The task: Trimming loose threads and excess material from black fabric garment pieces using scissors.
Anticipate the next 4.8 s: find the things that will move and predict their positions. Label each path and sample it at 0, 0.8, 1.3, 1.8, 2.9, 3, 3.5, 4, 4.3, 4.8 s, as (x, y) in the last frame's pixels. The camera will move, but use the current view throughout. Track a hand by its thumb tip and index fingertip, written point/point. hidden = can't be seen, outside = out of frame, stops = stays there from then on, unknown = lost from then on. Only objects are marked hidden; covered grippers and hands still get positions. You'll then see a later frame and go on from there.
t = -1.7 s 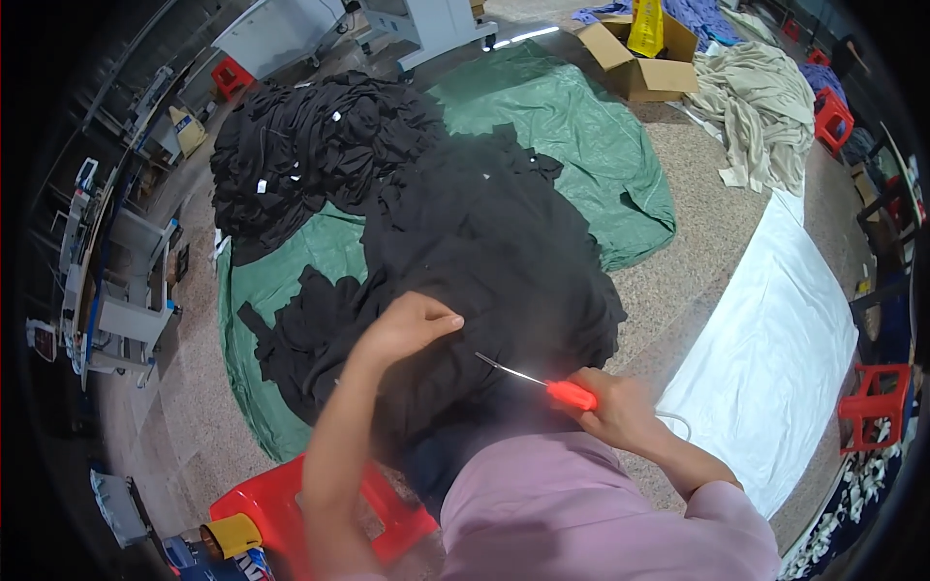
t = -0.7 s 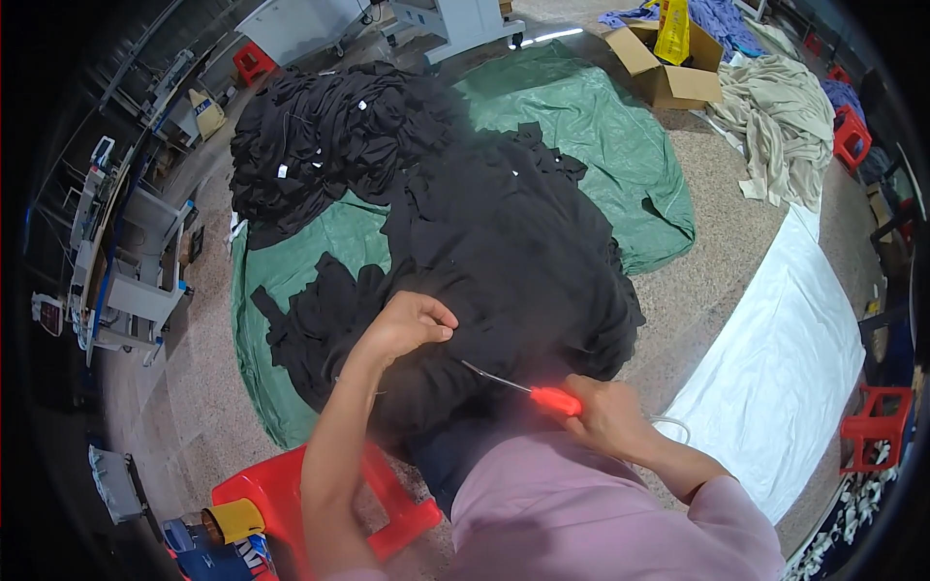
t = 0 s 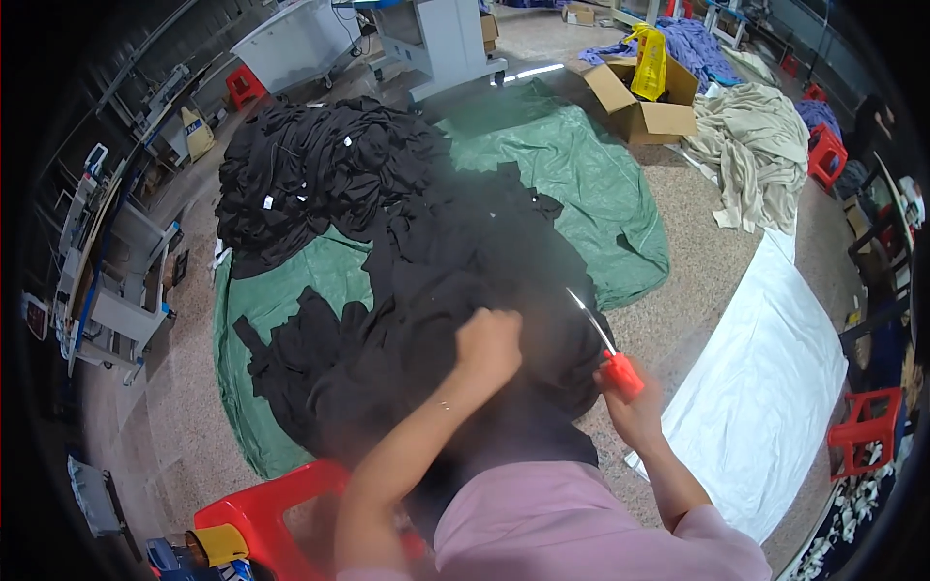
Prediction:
red-handled thread trimmer: (620, 370) (493, 330) (556, 316) (640, 310) (634, 308) (627, 306) (624, 327) (724, 297) (724, 357) (527, 427)
black fabric garment: (443, 349) (445, 355) (296, 361) (201, 281) (238, 358) (282, 384) (296, 393) stops
black fabric garment: hidden hidden hidden (414, 298) (414, 298) (414, 298) (482, 317) (543, 299) (508, 366) (457, 356)
left hand: (511, 340)/(509, 320) (429, 322)/(389, 307) (78, 218)/(79, 217) unknown
right hand: (598, 376)/(607, 367) (489, 348)/(497, 323) (554, 327)/(552, 313) (642, 329)/(635, 310) (622, 322)/(625, 301) (612, 322)/(615, 298) (600, 343)/(605, 326) (686, 298)/(702, 282) (679, 388)/(687, 361) (521, 444)/(526, 420)

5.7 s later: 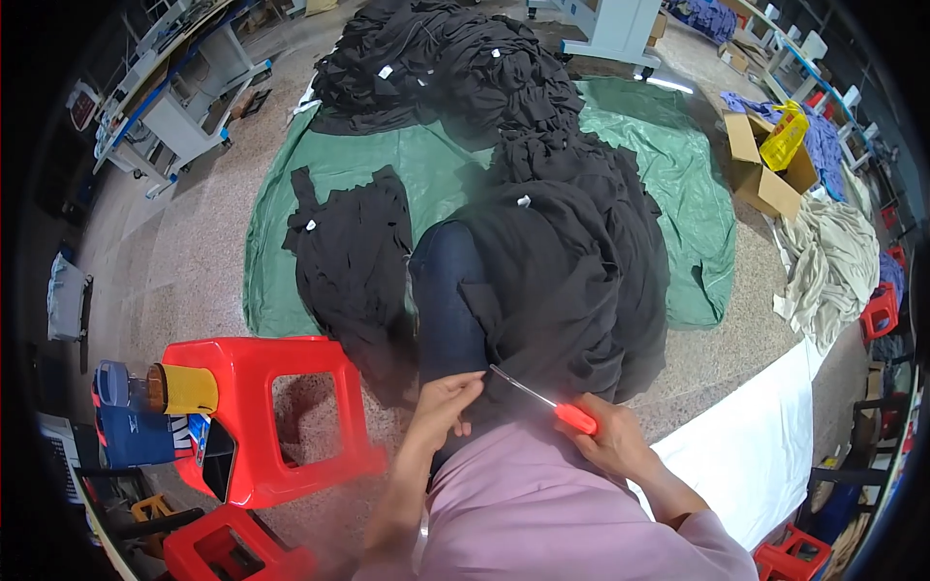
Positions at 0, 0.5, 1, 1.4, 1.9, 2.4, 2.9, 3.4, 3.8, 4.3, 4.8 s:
red-handled thread trimmer: (571, 415) (580, 423) (583, 435) (572, 441) (590, 429) (588, 431) (582, 431) (586, 432) (579, 436) (531, 414) (539, 407)
black fabric garment: (538, 298) (546, 301) (546, 298) (546, 302) (548, 303) (546, 302) (546, 302) (547, 304) (546, 305) (512, 289) (531, 260)
left hand: (475, 382)/(479, 378) (501, 404)/(499, 401) (488, 374)/(489, 369) (486, 381)/(485, 371) (488, 393)/(486, 382) (485, 395)/(483, 389) (487, 396)/(482, 389) (484, 400)/(479, 393) (483, 399)/(480, 396) (455, 382)/(453, 376) (436, 353)/(428, 335)
right hand: (568, 429)/(570, 410) (569, 434)/(580, 417) (578, 443)/(586, 424) (576, 453)/(584, 437) (579, 442)/(598, 434) (586, 448)/(603, 433) (579, 448)/(598, 434) (584, 446)/(598, 432) (577, 450)/(595, 436) (543, 430)/(547, 406) (524, 420)/(541, 399)

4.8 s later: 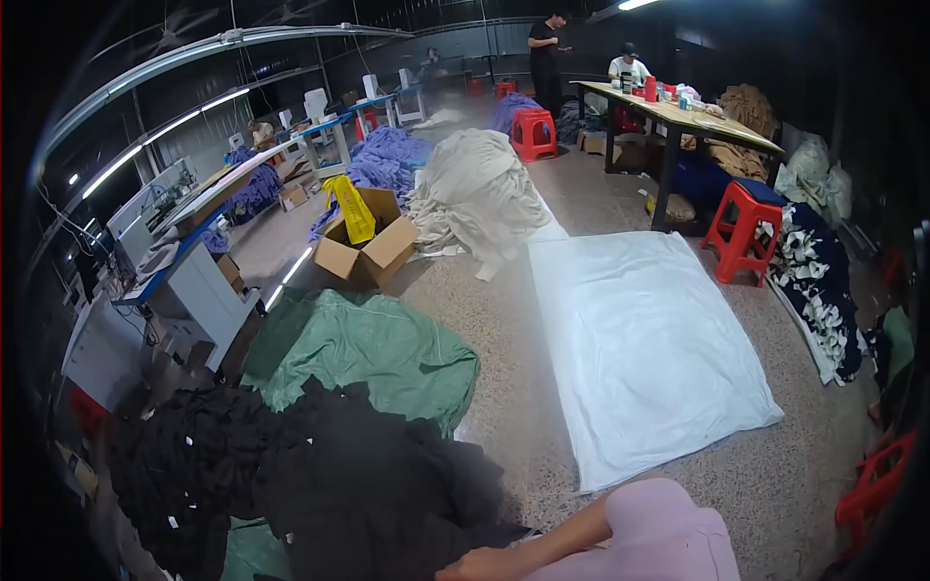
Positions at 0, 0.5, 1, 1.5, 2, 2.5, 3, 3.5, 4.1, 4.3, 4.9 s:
red-handled thread trimmer: outside outside (443, 579) (466, 562) (473, 546) (481, 544) (494, 562) (482, 562) (461, 500) (434, 484) (349, 459)
black fabric garment: (356, 530) (360, 530) (358, 533) (370, 551) (376, 547) (372, 548) (369, 551) (366, 554) (352, 563) (300, 559) (347, 547)
left hand: outside outside outside outside outside outside outside outside outside/(359, 577) (228, 533)/(223, 518) (282, 569)/(281, 571)
right hand: outside outside outside/(444, 577) (478, 575)/(476, 548) (481, 559)/(479, 541) (489, 556)/(487, 537) (510, 561)/(497, 548) (495, 561)/(487, 546) (461, 517)/(440, 494) (427, 512)/(406, 477) (355, 487)/(337, 441)

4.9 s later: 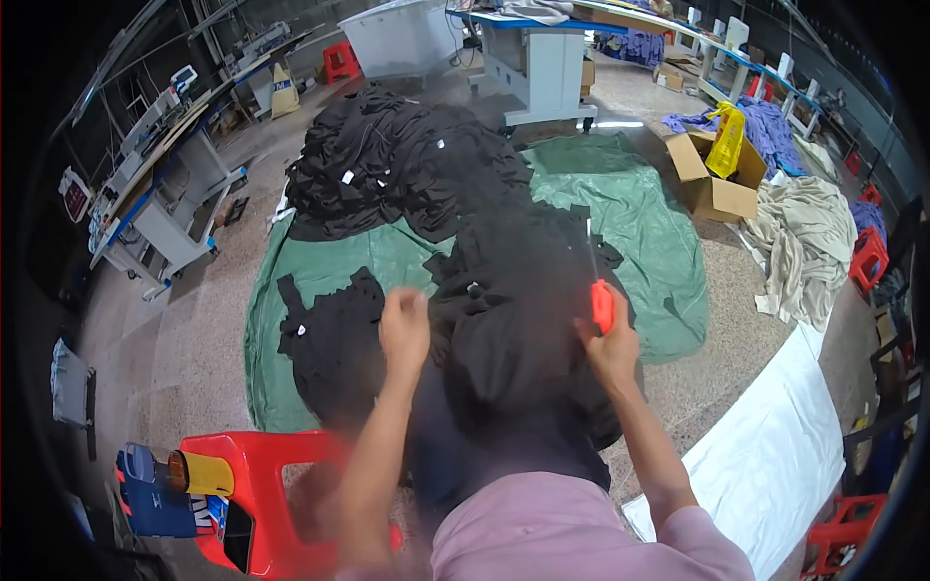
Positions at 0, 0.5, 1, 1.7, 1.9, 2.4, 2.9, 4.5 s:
red-handled thread trimmer: (600, 301) (495, 261) (558, 374) (584, 380) (699, 370) (595, 318) (544, 440) (533, 477)
black fabric garment: (509, 346) (504, 345) (495, 345) (505, 349) (518, 351) (499, 355) (493, 362) (481, 356)
left hand: (432, 299)/(426, 298) (472, 366)/(471, 360) (452, 367)/(457, 371) (494, 329)/(501, 344) (417, 338)/(428, 335) (440, 347)/(446, 347) (439, 379)/(439, 369) (406, 406)/(399, 404)
right hand: (575, 320)/(610, 281) (496, 295)/(498, 249) (530, 399)/(564, 342) (589, 394)/(589, 350) (672, 360)/(696, 328) (584, 336)/(596, 296) (538, 458)/(547, 429) (540, 493)/(535, 465)

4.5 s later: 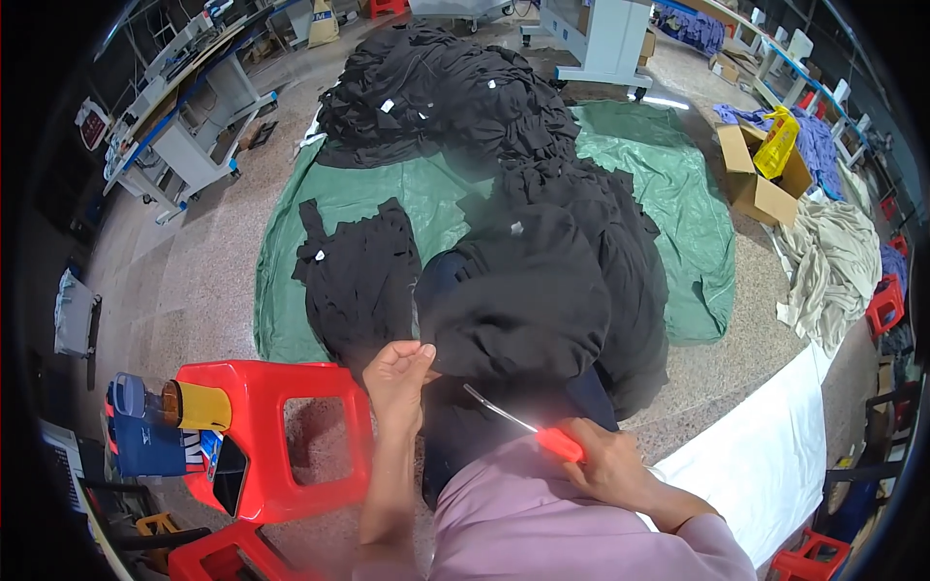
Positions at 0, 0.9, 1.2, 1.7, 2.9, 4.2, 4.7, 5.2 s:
red-handled thread trimmer: (557, 442) (640, 393) (650, 383) (669, 353) (646, 412) (781, 136) (663, 254) (622, 330)
black fabric garment: (520, 302) (522, 317) (501, 308) hidden (370, 260) stops
bunch of black garments: hidden hidden hidden (612, 268) (612, 268) (630, 95) (522, 346) (502, 344)
left hand: (430, 347)/(422, 344) (460, 311)/(457, 298) (426, 244)/(419, 245) unknown
right hand: (560, 459)/(561, 429) (617, 400)/(632, 382) (631, 387)/(643, 371) (636, 347)/(644, 332) (628, 407)/(654, 402) (774, 181)/(794, 97) (647, 306)/(669, 244) (604, 349)/(630, 298)

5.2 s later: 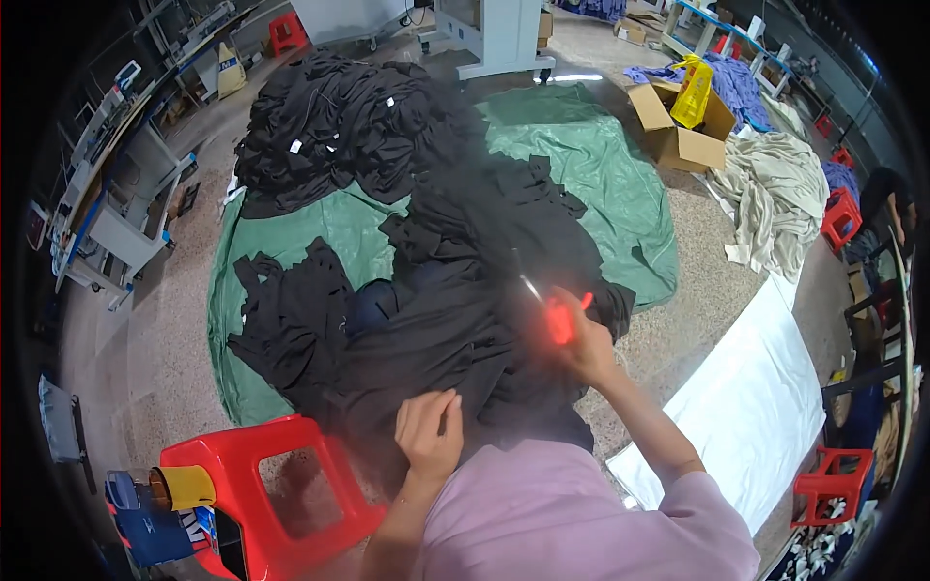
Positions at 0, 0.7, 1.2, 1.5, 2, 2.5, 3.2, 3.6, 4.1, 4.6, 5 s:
red-handled thread trimmer: (558, 318) (572, 396) (554, 399) (564, 396) (579, 394) (570, 393) (592, 387) (597, 394) (551, 417) (580, 395) (543, 368)
bunch of black garments: (436, 363) (459, 350) (460, 353) (468, 352) (464, 348) (462, 347) (467, 342) (464, 354) (453, 365) (462, 354) (465, 354)
left hand: (456, 399)/(451, 392) (479, 345)/(480, 333) (471, 336)/(471, 328) (485, 334)/(482, 326) (507, 331)/(507, 319) (497, 329)/(498, 317) (513, 339)/(523, 308) (527, 328)/(529, 313) (440, 406)/(422, 386) (469, 360)/(464, 377) (471, 361)/(477, 365)
right hand: (546, 341)/(559, 285) (559, 412)/(569, 371) (546, 410)/(566, 400) (551, 407)/(570, 397) (565, 404)/(581, 395) (558, 403)/(571, 392) (575, 394)/(589, 388) (579, 400)/(595, 395) (529, 428)/(540, 396) (530, 427)/(561, 363) (529, 387)/(528, 350)

